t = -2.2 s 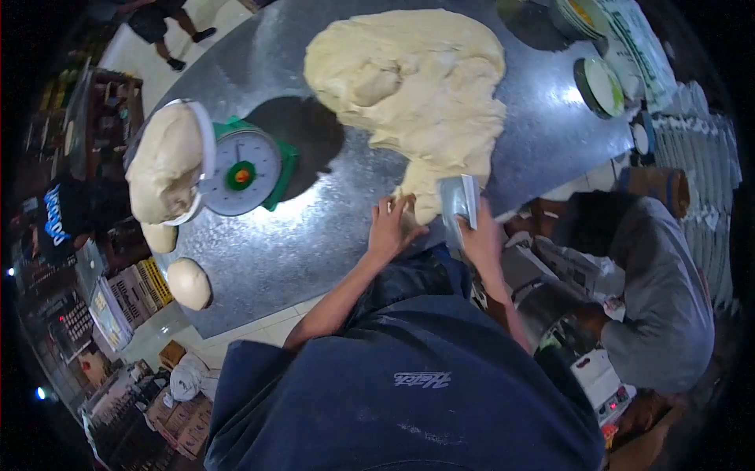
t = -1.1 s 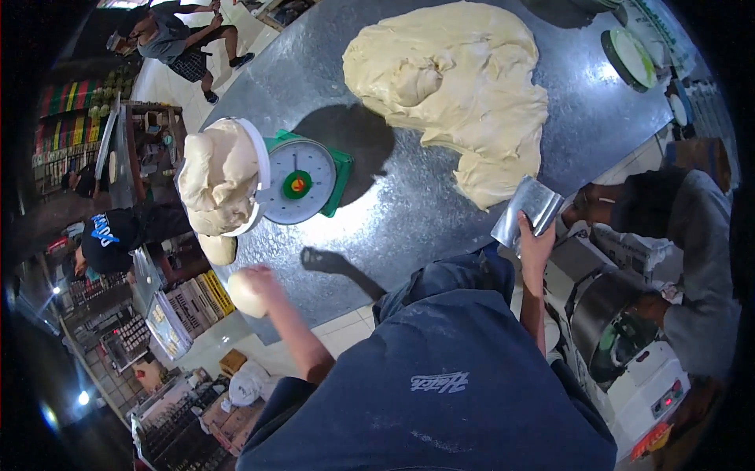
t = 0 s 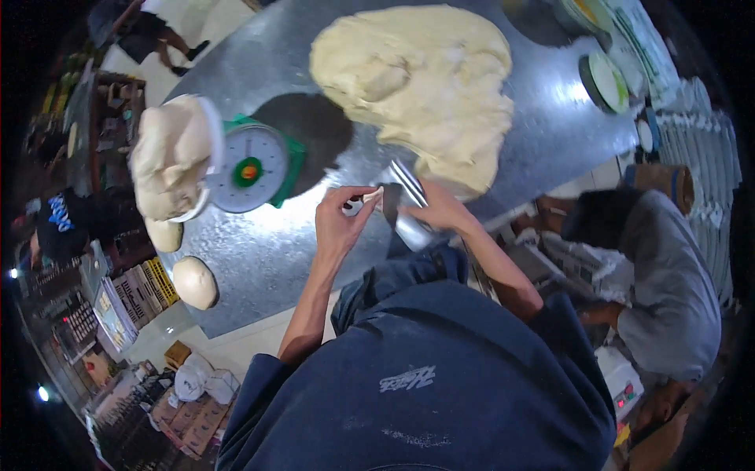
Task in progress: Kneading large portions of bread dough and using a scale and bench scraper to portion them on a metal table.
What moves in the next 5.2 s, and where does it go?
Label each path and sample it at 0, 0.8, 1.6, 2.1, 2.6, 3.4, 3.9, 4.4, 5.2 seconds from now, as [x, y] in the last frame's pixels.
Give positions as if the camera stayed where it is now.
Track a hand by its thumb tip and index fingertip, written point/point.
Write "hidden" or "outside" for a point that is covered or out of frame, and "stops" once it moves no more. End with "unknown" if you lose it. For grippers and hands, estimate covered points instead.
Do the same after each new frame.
metal bench scraper: [409, 203] [440, 162] stops
portion of dough: [170, 157] [150, 159] [204, 290] [226, 243] [185, 259] [245, 231] [216, 253] [299, 282] [253, 266]
left hand: [377, 198]/[372, 189] [203, 259]/[195, 255] [254, 290]/[248, 295] [225, 226]/[226, 220] [212, 252]/[229, 252] [237, 232]/[232, 225] [214, 219]/[229, 213] [287, 278]/[301, 277] [228, 241]/[237, 243]
right hand: [413, 207]/[420, 184] [193, 93]/[210, 61] [231, 243]/[206, 207] [235, 230]/[234, 197] [241, 266]/[237, 235] [289, 217]/[309, 197] [227, 239]/[241, 212] [313, 276]/[324, 270] [273, 232]/[283, 214]

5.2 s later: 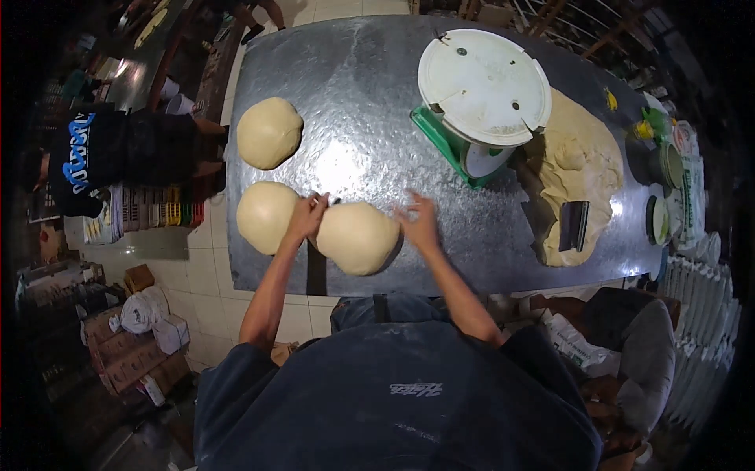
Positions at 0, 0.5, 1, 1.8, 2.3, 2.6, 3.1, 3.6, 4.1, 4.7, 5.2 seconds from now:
metal bench scraper: [573, 225] [573, 225] [573, 225] [573, 225] [573, 225] [573, 225] [573, 225] [573, 225] [573, 225] [567, 244] [639, 230]
large mass of dough: [576, 171] [576, 171] [576, 171] [576, 171] [576, 171] [576, 171] [576, 171] [576, 171] [576, 171] [576, 171] [593, 172]
portion of dough: [357, 237] [385, 239] [439, 250] [439, 260] [332, 125] [320, 165] [348, 179] [252, 139] [263, 135] [276, 131] [276, 131]
left hand: [336, 197]/[334, 204] [347, 198]/[372, 209] [427, 210]/[425, 199] [402, 235]/[409, 239] [228, 139]/[246, 125] [236, 207]/[246, 203] [330, 144]/[331, 157] [210, 127]/[190, 125] [275, 134]/[262, 121] [529, 181]/[515, 161] [566, 160]/[546, 141]
right hand: [400, 213]/[412, 202] [410, 214]/[402, 214] [466, 211]/[463, 213] [471, 235]/[457, 229] [396, 95]/[354, 95] [381, 121]/[355, 130] [376, 155]/[376, 158] [338, 143]/[350, 124] [488, 230]/[496, 231] [558, 258]/[572, 244] [640, 234]/[640, 232]

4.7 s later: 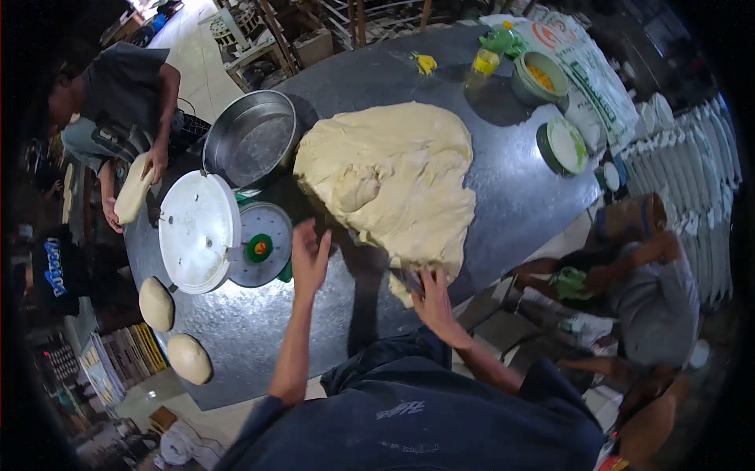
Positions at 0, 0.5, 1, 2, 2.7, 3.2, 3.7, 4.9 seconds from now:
metal bench scraper: [412, 278] [500, 209] [477, 228] [304, 176] [313, 196] [342, 248] [313, 264] [369, 250]
large mass of dough: [395, 179] [402, 183] [395, 183] [379, 205] [394, 193] stops
portion of dough: hidden hidden hidden hidden [340, 268] [331, 303] [254, 291] [188, 239]
left hand: [327, 246]/[308, 234] [368, 189]/[340, 184] [351, 181]/[317, 165] [353, 321]/[344, 310] [336, 260]/[317, 253] [316, 332]/[304, 325] [207, 286]/[212, 273] [361, 257]/[348, 251]
right hand: [417, 292]/[426, 269] [508, 209]/[514, 202] [466, 219]/[481, 200] [323, 185]/[321, 161] [331, 211]/[332, 192] [356, 258]/[355, 242] [309, 285]/[296, 257] [384, 264]/[387, 243]

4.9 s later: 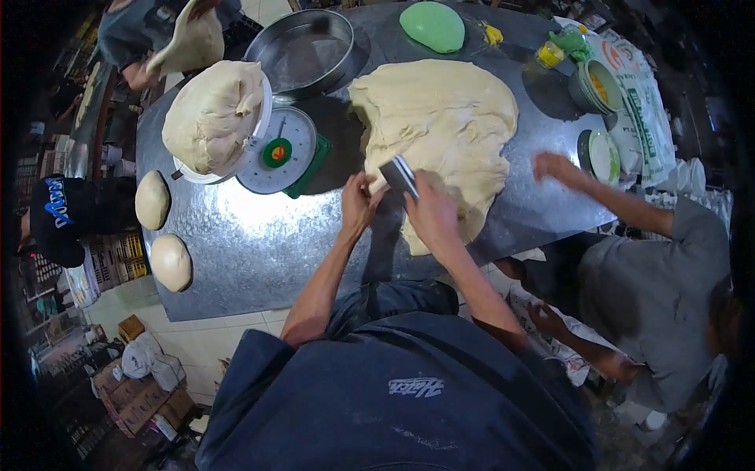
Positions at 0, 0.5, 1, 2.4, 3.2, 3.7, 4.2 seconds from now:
metal bench scraper: [399, 179] [366, 158] [463, 239] [377, 219] [389, 146] stops
portion of dough: [215, 115] [215, 115] [215, 115] [215, 115] [210, 108] [197, 260] [227, 255]
small lump of dough: [376, 183] [344, 183] hidden hidden hidden hidden hidden
left hand: [383, 189]/[372, 179] [348, 189]/[337, 170] [131, 167]/[136, 158] [324, 160]/[308, 147] [172, 226]/[176, 216] [181, 275]/[193, 239] [241, 257]/[229, 271]
right hand: [409, 199]/[417, 179] [372, 172]/[379, 155] [455, 233]/[475, 232] [382, 218]/[386, 192] [180, 82]/[216, 68] [199, 224]/[197, 207] [246, 256]/[237, 230]

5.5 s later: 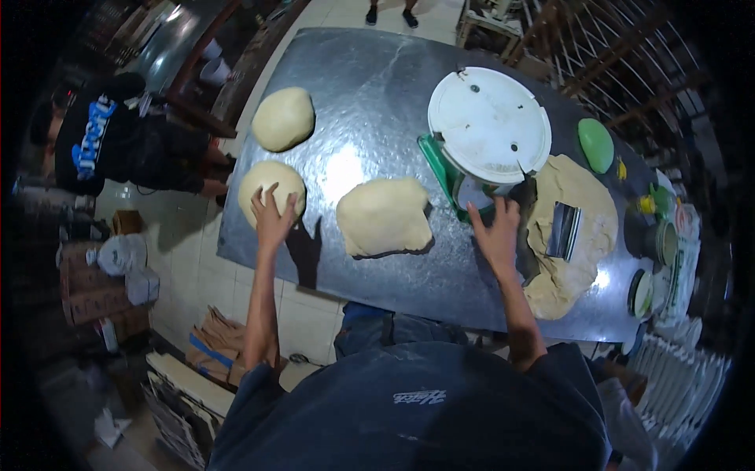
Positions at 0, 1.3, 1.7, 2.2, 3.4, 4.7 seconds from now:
portion of dough: [383, 217] [390, 273] [390, 199] [379, 222] [416, 251] [323, 58]
left hand: [297, 199]/[288, 188] [377, 283]/[376, 278] [398, 164]/[393, 154] [345, 195]/[337, 188] [397, 226]/[383, 222] [435, 239]/[409, 188]
right hand: [467, 217]/[472, 215] [409, 299]/[413, 294] [415, 189]/[424, 185] [416, 197]/[427, 195] [448, 248]/[451, 243] [467, 269]/[471, 272]

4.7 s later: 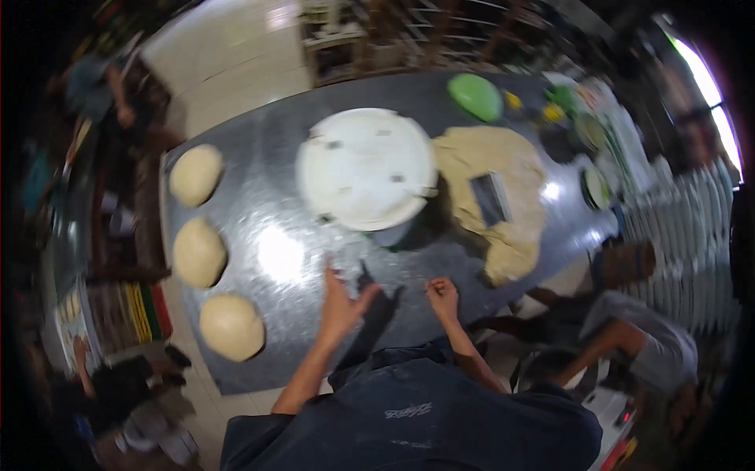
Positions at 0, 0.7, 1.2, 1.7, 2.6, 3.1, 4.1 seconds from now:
metal bench scraper: [490, 199] [487, 218] [489, 125] [482, 187] [465, 156] [467, 188] [487, 223]
large mass of dough: [498, 194] [498, 194] [489, 200] [502, 195] [506, 201] [513, 193] [513, 193]
left hand: [377, 288]/[330, 257] [401, 229]/[386, 227] [471, 151]/[440, 137] [472, 265]/[453, 268] [449, 284]/[435, 284] [444, 206]/[429, 200] [433, 222]/[417, 208]
right hand: [424, 282]/[430, 282] [485, 227]/[490, 212] [485, 139]/[486, 129] [470, 192]/[469, 181] [462, 157]/[470, 150] [457, 205]/[469, 188] [472, 226]/[463, 215]

